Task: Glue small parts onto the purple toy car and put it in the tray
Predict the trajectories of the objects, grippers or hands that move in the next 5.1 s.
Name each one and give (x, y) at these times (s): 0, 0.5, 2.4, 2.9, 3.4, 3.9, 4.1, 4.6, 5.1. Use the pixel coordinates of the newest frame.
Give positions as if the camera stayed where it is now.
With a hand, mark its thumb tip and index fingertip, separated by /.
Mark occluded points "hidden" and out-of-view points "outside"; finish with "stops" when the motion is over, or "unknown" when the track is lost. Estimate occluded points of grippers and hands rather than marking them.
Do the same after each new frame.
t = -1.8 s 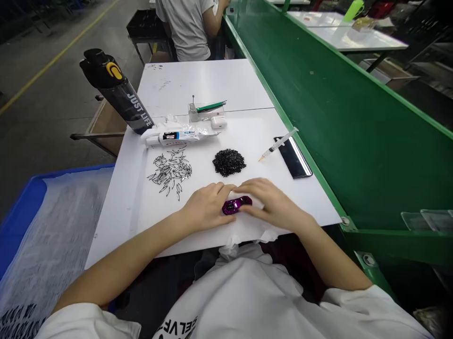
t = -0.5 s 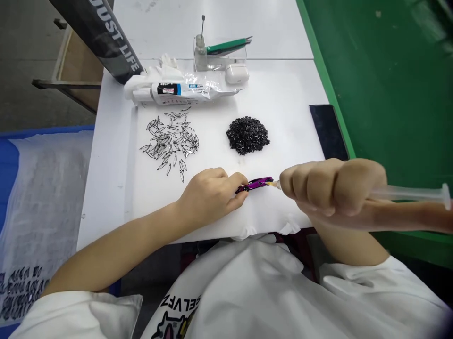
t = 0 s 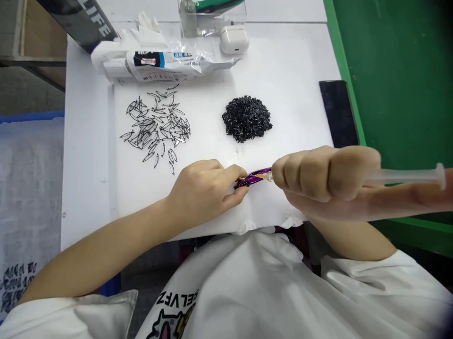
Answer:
purple toy car: (253, 177) (254, 178) (255, 178) (255, 178) (256, 181) (258, 184) stops
glue syringe with yellow tip: (347, 176) (342, 176) (345, 195) (343, 192) (350, 149) (357, 111) (354, 109) stops
tiny black plastic part: hidden hidden hidden hidden hidden hidden hidden (250, 137) (266, 152)
left hand: (244, 185)/(241, 176) (244, 185)/(240, 176) (244, 185)/(240, 177) (244, 186)/(240, 178) (245, 189)/(241, 182) (245, 194)/(244, 187) stops

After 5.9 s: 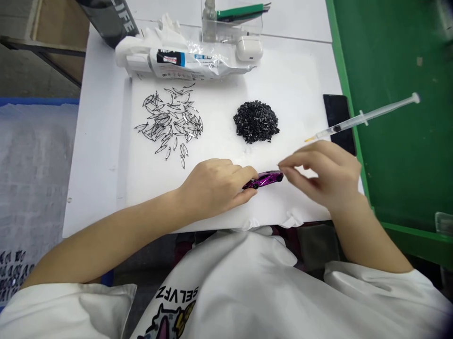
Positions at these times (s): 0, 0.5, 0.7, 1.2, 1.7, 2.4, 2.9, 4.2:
tiny black plastic part: (280, 169) (260, 185) (259, 185) (259, 183) (258, 182) hidden hidden hidden
left hand: (252, 187)/(250, 178) (253, 186)/(249, 178) (253, 186)/(247, 177) (253, 186)/(248, 177) (253, 183)/(249, 176) (253, 184)/(248, 177) (252, 185)/(248, 178) (258, 284)/(249, 272)
right hand: (280, 165)/(279, 166) (262, 185)/(266, 186) (261, 183)/(265, 185) (261, 183)/(265, 184) (259, 182)/(264, 186) (266, 183)/(265, 183) (267, 181)/(263, 184) (204, 122)/(200, 113)

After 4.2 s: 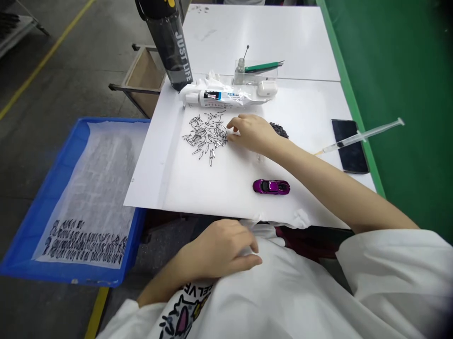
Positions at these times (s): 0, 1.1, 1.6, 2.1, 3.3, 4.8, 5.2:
black-rimmed clear window piece: hidden (284, 261) (274, 253) (282, 246) hidden (282, 188) (280, 188)
white wiping cloth: (256, 223) (252, 238) (239, 245) hidden (260, 243) (267, 212) (267, 212)
left hand: (262, 261)/(256, 255) (239, 233)/(237, 239) (226, 249)/(223, 257) unknown
right hand: (230, 135)/(228, 129) (283, 255)/(285, 257) (277, 250)/(279, 252) (287, 246)/(287, 246) (273, 240)/(273, 243) (290, 187)/(290, 187) (289, 187)/(288, 185)

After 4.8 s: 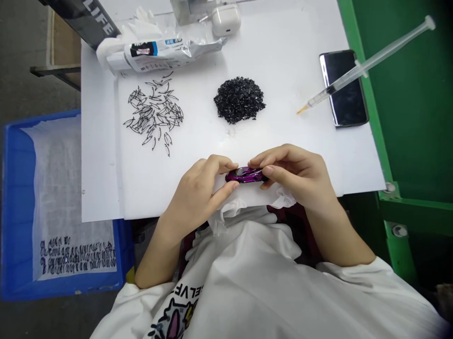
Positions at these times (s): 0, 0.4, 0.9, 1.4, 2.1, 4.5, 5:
left hand: (238, 185)/(235, 169) (244, 174)/(245, 171) (231, 176)/(236, 177) (235, 176)/(244, 175) (238, 187)/(247, 169) unknown
right hand: (261, 169)/(262, 168) (261, 169)/(259, 166) (275, 160)/(263, 161) (276, 164)/(263, 163) (275, 176)/(267, 166) unknown

